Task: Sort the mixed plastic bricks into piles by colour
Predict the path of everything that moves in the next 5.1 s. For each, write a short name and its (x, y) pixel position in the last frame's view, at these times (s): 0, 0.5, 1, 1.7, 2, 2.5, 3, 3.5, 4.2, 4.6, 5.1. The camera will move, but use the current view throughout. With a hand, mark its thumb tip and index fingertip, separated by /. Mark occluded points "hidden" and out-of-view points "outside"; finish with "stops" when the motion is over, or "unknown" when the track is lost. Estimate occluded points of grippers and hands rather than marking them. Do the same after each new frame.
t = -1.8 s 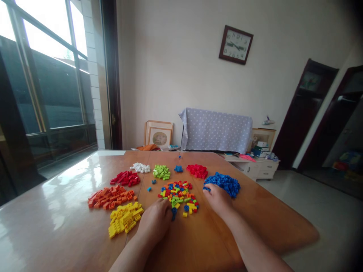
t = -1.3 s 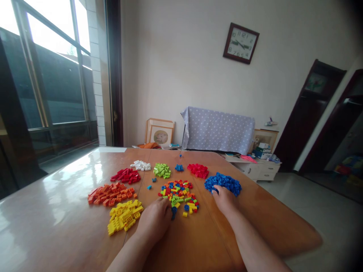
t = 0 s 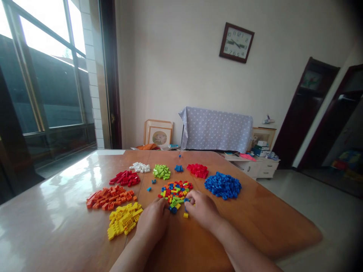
blue brick: (187, 200) (216, 186) hidden hidden hidden hidden hidden hidden hidden hidden hidden
round blue brick: hidden (187, 208) (187, 208) (187, 207) (213, 179) (217, 184) hidden hidden hidden hidden hidden
left hand: (165, 209)/(167, 211) (165, 209)/(168, 211) (165, 209)/(168, 211) (165, 209)/(168, 211) (165, 209)/(168, 210) (166, 209)/(168, 210) (165, 209)/(168, 209) (170, 214)/(174, 212) (170, 211)/(174, 212) (171, 215)/(176, 215) (184, 211)/(185, 213)
right hand: (189, 202)/(188, 200) (217, 188)/(217, 185) (218, 187)/(216, 183) (189, 209)/(186, 207) (210, 181)/(208, 178) (217, 185)/(217, 181) (200, 193)/(198, 195) (191, 205)/(188, 207) (193, 206)/(194, 209) (197, 211)/(196, 215) (200, 207)/(197, 210)

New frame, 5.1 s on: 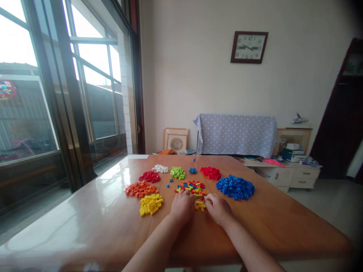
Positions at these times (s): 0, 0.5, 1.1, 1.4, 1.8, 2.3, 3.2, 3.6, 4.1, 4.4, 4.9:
blue brick: (188, 204) (188, 204) (188, 204) (188, 204) (188, 204) (188, 204) (196, 201) (216, 192) (234, 190) hidden hidden
left hand: (195, 201)/(196, 204) (196, 202)/(198, 203) (185, 194)/(186, 195) (155, 195)/(157, 195) (157, 196)/(159, 195) (184, 204)/(185, 202) (194, 205)/(199, 200) (193, 202)/(195, 195) (192, 201)/(193, 197) (183, 199)/(187, 195) (181, 199)/(183, 193)
right hand: (209, 201)/(207, 204) (209, 201)/(208, 204) (209, 201)/(208, 205) (209, 202)/(207, 206) (209, 202)/(207, 205) (209, 201)/(208, 205) (197, 198)/(197, 202) (218, 191)/(217, 194) (235, 190)/(234, 190) (233, 191)/(231, 190) (194, 204)/(192, 206)

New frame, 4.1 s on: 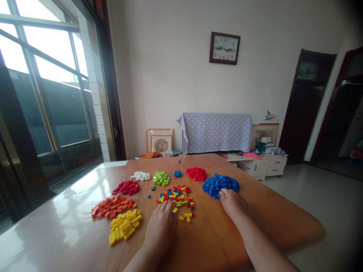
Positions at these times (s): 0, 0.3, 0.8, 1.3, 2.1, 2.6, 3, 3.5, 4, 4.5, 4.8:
blue brick: (174, 215) (174, 215) (171, 216) (180, 214) (221, 190) hidden hidden hidden hidden hidden hidden
round blue brick: hidden hidden hidden hidden (164, 207) (164, 207) (164, 207) (164, 209) (169, 214) (178, 216) (185, 218)
left hand: (175, 214)/(177, 209) (165, 213)/(170, 207) (163, 214)/(166, 205) (163, 213)/(165, 204) (162, 212)/(164, 205) (163, 211)/(164, 206) (161, 211)/(164, 206) (162, 214)/(165, 206) (166, 218)/(170, 213) (177, 220)/(181, 217) (181, 225)/(188, 218)
right hand: (222, 192)/(220, 192) (220, 194)/(217, 191) (178, 218)/(176, 219) (182, 215)/(180, 214) (222, 193)/(220, 190) (222, 193)/(220, 192) (221, 193)/(218, 192) (203, 203)/(201, 205) (198, 206)/(195, 209) (189, 215)/(187, 212) (185, 220)/(186, 220)

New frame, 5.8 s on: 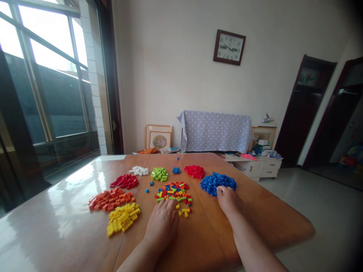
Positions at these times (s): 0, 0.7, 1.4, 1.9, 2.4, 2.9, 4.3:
yellow brick: (180, 213) (180, 213) (180, 213) (163, 214) (143, 216) (122, 218) hidden
left hand: (176, 212)/(178, 208) (175, 212)/(178, 208) (178, 215)/(181, 213) (176, 218)/(178, 216) (172, 214)/(174, 212) (120, 220)/(124, 216) (183, 216)/(185, 217)
right hand: (219, 187)/(218, 189) (220, 189)/(218, 190) (192, 208)/(187, 207) (189, 212)/(188, 215) (189, 212)/(189, 215) (190, 214)/(188, 213) (190, 213)/(188, 217)

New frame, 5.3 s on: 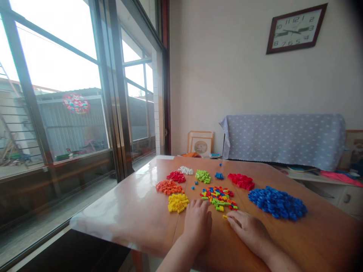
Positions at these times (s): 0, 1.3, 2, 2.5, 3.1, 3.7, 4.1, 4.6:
yellow brick: (225, 217) (171, 198) (181, 195) hidden hidden hidden hidden hidden
left hand: (209, 214)/(213, 206) (173, 196)/(174, 194) (182, 193)/(185, 191) (198, 190)/(198, 181) (205, 192)/(207, 187) (212, 200)/(216, 194) (214, 204)/(218, 201) (216, 204)/(218, 203)
right hand: (232, 219)/(227, 219) (229, 221)/(232, 228) (229, 220)/(231, 226) (229, 219)/(231, 224) (231, 218)/(232, 224) (232, 207)/(229, 210) (225, 201)/(225, 202) (227, 203)/(225, 204)

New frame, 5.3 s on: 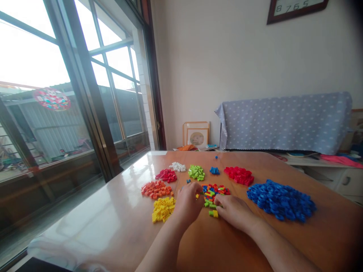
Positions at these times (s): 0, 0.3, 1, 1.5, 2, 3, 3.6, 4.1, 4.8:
small yellow brick: (197, 196) (173, 199) hidden hidden hidden hidden hidden hidden hidden
yellow brick: (216, 214) (216, 214) (189, 206) (172, 201) (172, 201) hidden hidden hidden hidden
left hand: (200, 197)/(202, 194) (175, 200)/(178, 197) (198, 212)/(201, 205) (172, 205)/(174, 200) (170, 207)/(171, 205) (192, 170)/(193, 169) (197, 172)/(197, 173) (205, 208)/(212, 206) (171, 200)/(176, 200)
right hand: (220, 207)/(218, 208) (222, 207)/(220, 209) (214, 210)/(212, 211) (217, 211)/(215, 212) (214, 211)/(213, 211) (215, 201)/(215, 206) (224, 194)/(220, 196) (223, 198)/(219, 199) (220, 198)/(220, 203)

